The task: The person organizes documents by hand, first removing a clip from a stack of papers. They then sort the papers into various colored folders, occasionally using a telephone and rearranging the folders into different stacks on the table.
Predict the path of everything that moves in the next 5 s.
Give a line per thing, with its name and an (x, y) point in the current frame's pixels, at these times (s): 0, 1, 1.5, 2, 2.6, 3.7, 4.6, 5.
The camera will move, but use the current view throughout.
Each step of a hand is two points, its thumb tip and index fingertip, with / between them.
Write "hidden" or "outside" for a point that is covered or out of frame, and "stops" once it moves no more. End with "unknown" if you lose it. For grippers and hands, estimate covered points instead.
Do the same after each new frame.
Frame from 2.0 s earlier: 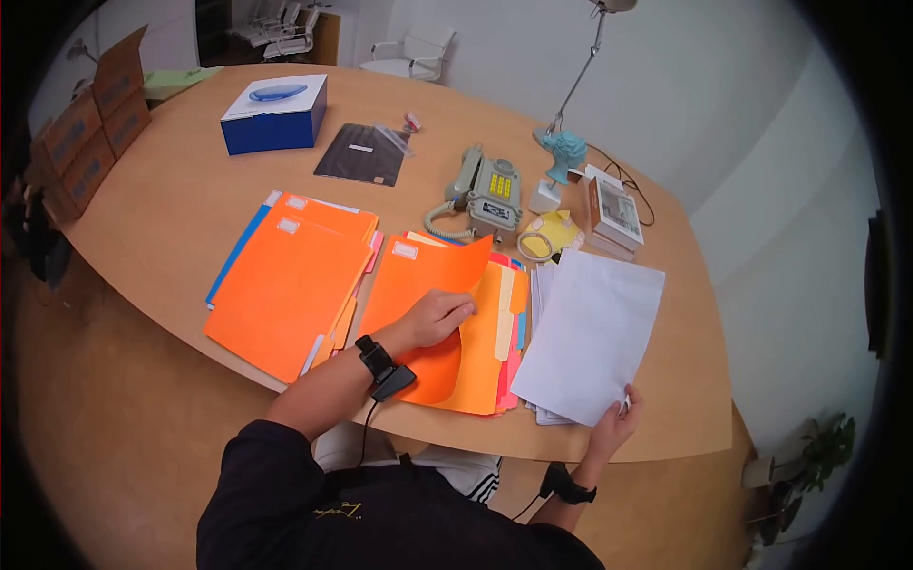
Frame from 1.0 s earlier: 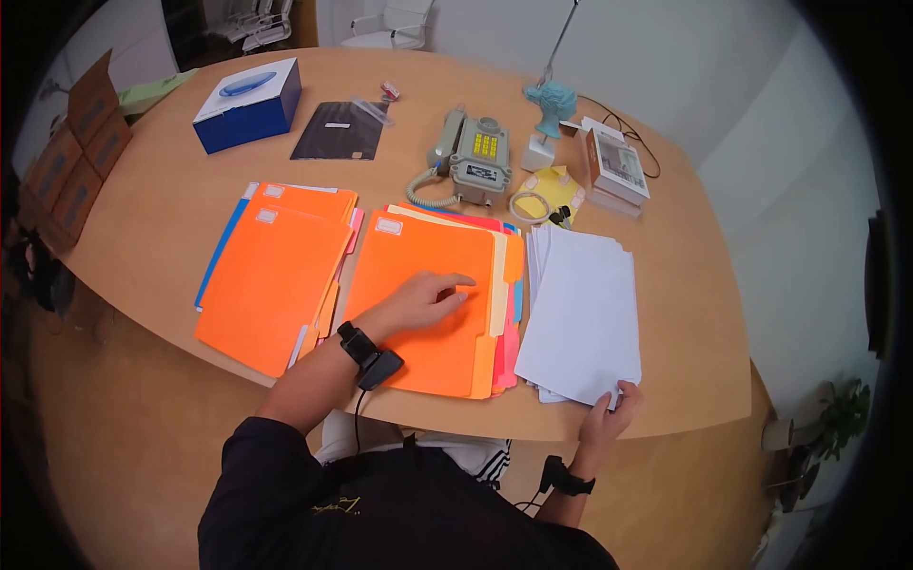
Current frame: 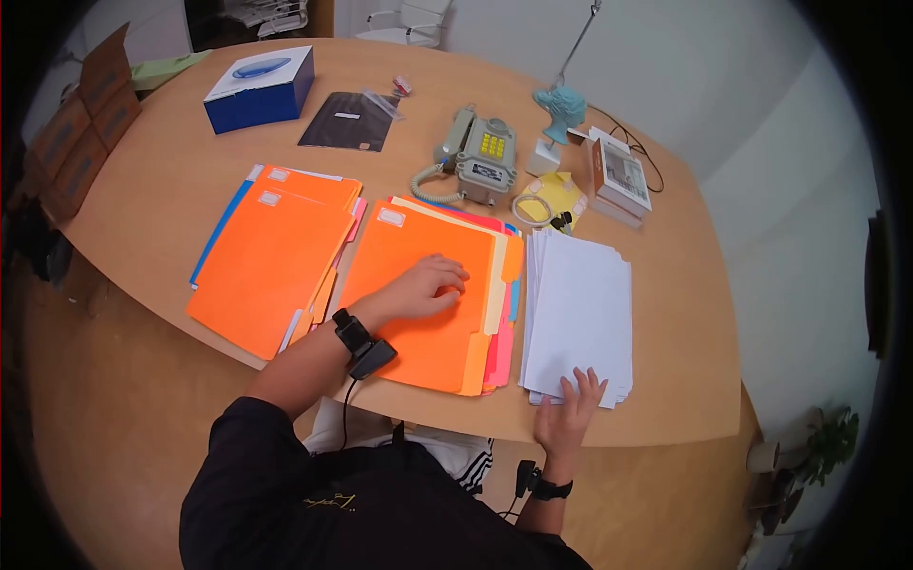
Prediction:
orange folder: (268, 269) (268, 269) (268, 269) (268, 269) (270, 265) (379, 327) (383, 332) (381, 322)
white paper sheets: hidden hidden hidden hidden hidden hidden (412, 416) (427, 384)
left hand: (455, 295)/(458, 292) (452, 294)/(457, 291) (452, 295)/(457, 291) (441, 327)/(447, 302) (312, 313)/(284, 277) (419, 381)/(412, 381) (379, 440)/(409, 381) (388, 409)/(398, 381)
right hand: (550, 399)/(563, 380) (553, 400)/(549, 372) (548, 397)/(547, 371) (536, 393)/(548, 370) (537, 391)/(549, 370) (538, 392)/(550, 372) stops

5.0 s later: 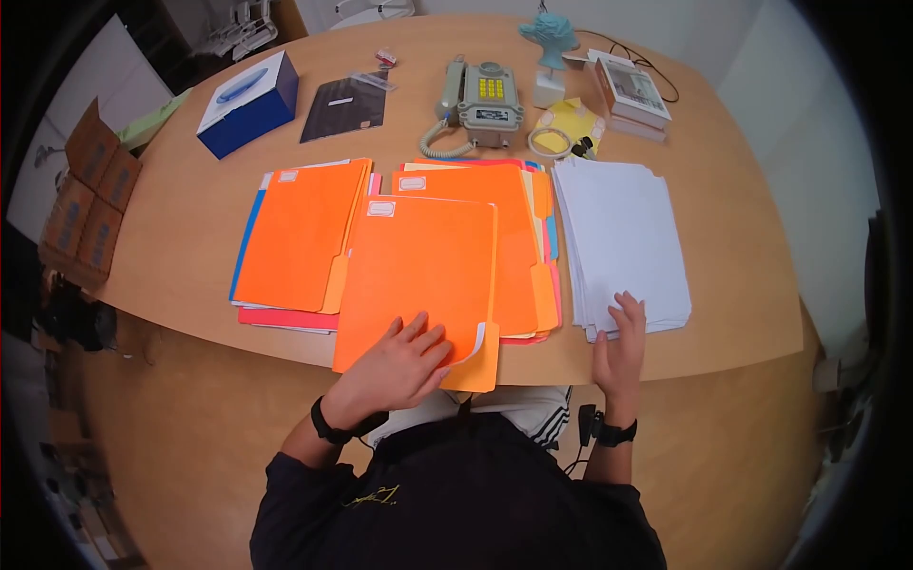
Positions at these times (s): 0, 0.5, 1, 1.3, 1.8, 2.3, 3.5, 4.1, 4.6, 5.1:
orange folder: (419, 289) (418, 285) (417, 284) (417, 284) (417, 278) (423, 261) (444, 271) (463, 243) (477, 233) (472, 233)
white paper sheets: (475, 342) (471, 333) (458, 347) (454, 352) (455, 340) (485, 334) (625, 248) (613, 247) stops
left hand: (440, 376)/(445, 344) (425, 361)/(437, 344) (438, 376)/(433, 351) (438, 386)/(432, 349) (442, 386)/(435, 332) (417, 354)/(431, 322) (420, 367)/(403, 302) (436, 336)/(420, 279) (441, 330)/(428, 274) (427, 343)/(404, 281)
right hand: (603, 335)/(608, 309) (493, 369)/(488, 327) (473, 375)/(465, 345) (477, 374)/(468, 344) (474, 373)/(461, 336) (471, 380)/(458, 339) (686, 301)/(697, 282) (599, 337)/(621, 302) (588, 328)/(612, 296) (540, 336)/(558, 293)

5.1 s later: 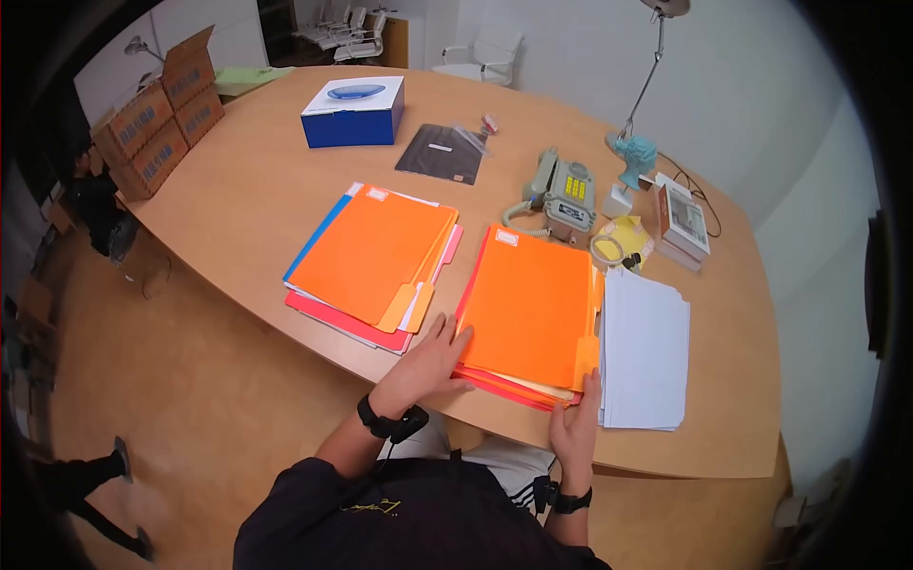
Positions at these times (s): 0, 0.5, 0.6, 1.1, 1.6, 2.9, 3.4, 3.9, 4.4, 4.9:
orange folder: (372, 256) (372, 256) (372, 256) (372, 256) (376, 253) (373, 253) (375, 265) (387, 291) (379, 300) (435, 282)
left hand: (468, 385)/(467, 327) (471, 384)/(473, 325) (470, 384)/(471, 326) (445, 360)/(440, 312) (422, 343)/(412, 305) (410, 327)/(398, 290) (411, 341)/(403, 301) (412, 396)/(403, 334) (374, 382)/(383, 356) (429, 348)/(429, 329)
right hand: (563, 405)/(588, 374) (565, 402)/(585, 375) (563, 403)/(581, 377) (634, 525)/(621, 460) outside outside (664, 565)/outside (534, 481)/(506, 444) (505, 443)/(495, 429) (501, 441)/(497, 415)

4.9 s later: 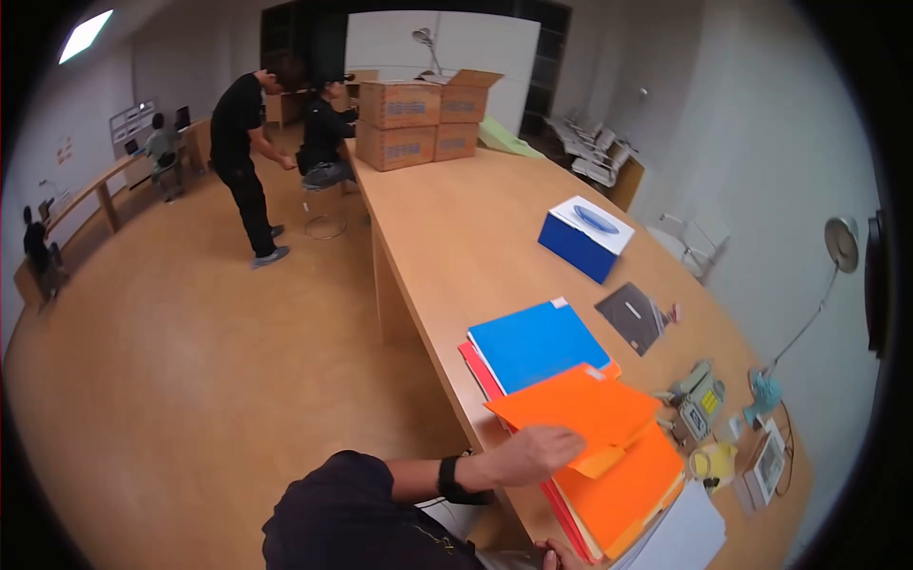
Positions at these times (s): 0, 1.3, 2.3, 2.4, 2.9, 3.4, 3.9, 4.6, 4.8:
orange folder: (582, 413) (599, 488) (597, 483) (597, 480) (595, 473) (601, 468) (601, 479) (621, 475) (620, 475)
white paper sheets: hidden hidden (603, 516) (603, 516) (604, 509) (636, 510) (681, 556) stops
left hand: (566, 455)/(578, 442) outside/(567, 543) (565, 505)/(577, 499) (559, 493)/(571, 491) (558, 490)/(570, 486) (572, 508)/(591, 491) (553, 537)/(590, 506) (559, 506)/(593, 483) (560, 500)/(592, 472)
right hand: (546, 552)/(557, 533) (589, 565)/(600, 553) outside/(622, 562) (586, 567)/(614, 555) (574, 554)/(602, 542) outside outside outside outside

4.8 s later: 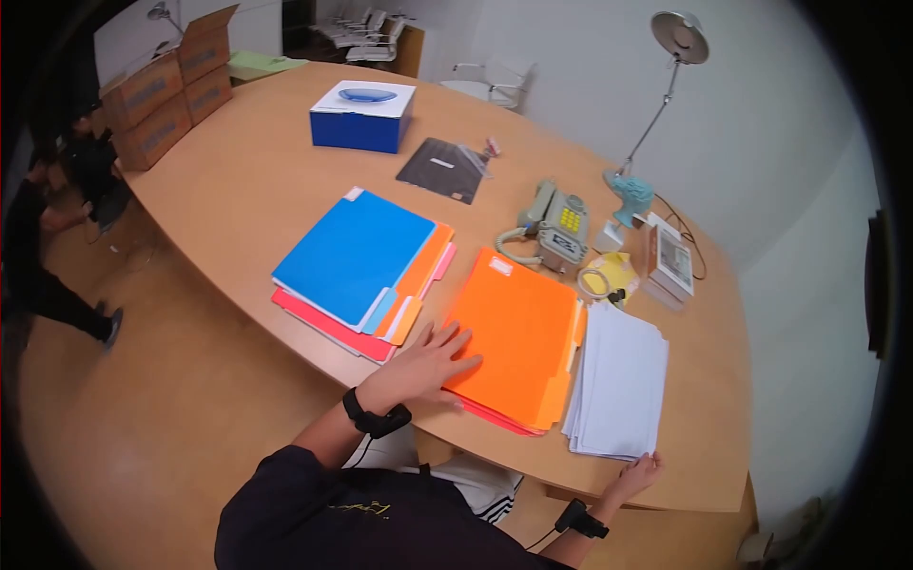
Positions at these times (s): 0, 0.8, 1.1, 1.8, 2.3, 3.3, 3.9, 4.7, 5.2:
orange folder: (509, 336) (574, 347) stops
blue folder: (355, 256) (355, 256) (358, 258) (349, 239) (409, 183) (458, 308) stops
white paper sheets: hidden hidden hidden (343, 238) (316, 127) (375, 261) (437, 257) (535, 374) (630, 385)
left hand: (458, 398)/(472, 353) (365, 329)/(354, 293) (360, 325)/(359, 291) (321, 271)/(328, 256) (229, 213)/(206, 180) (315, 275)/(311, 265) (423, 338)/(437, 309) (499, 429)/(508, 406) (346, 305)/(327, 279)
right hand: (648, 455)/(653, 452) (645, 455)/(648, 451) (645, 455)/(649, 451) (644, 455)/(647, 451) (644, 453)/(647, 450) (643, 454)/(646, 451) (619, 452)/(623, 445) (553, 447)/(559, 430) (657, 438)/(656, 438)

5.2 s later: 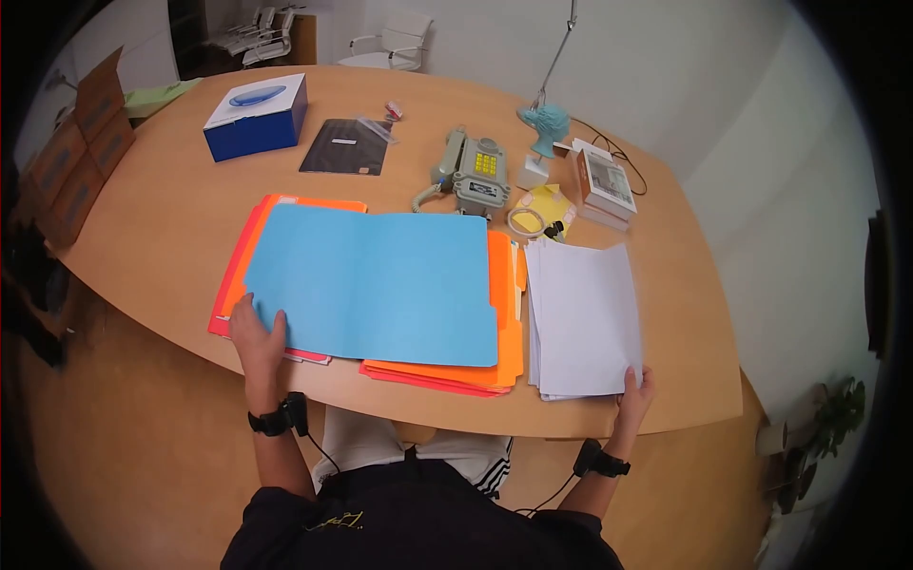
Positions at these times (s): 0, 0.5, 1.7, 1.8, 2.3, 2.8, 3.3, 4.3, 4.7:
blue folder: (374, 285) (369, 285) (379, 280) (408, 286) (435, 300) (444, 302) (436, 305) stops
orange folder: (248, 256) (248, 256) (248, 256) (248, 256) (248, 256) (248, 256) (280, 268) (271, 285) (388, 327)
left hand: (276, 315)/(250, 295) (277, 318)/(243, 298) (324, 295)/(300, 245) (361, 316)/(345, 259) (388, 368)/(403, 331) (403, 374)/(405, 332) (330, 339)/(297, 301) (325, 300)/(323, 300) (436, 382)/(439, 367)
right hand: (633, 366)/(632, 366) (624, 362)/(624, 363) (597, 393)/(597, 389) stops

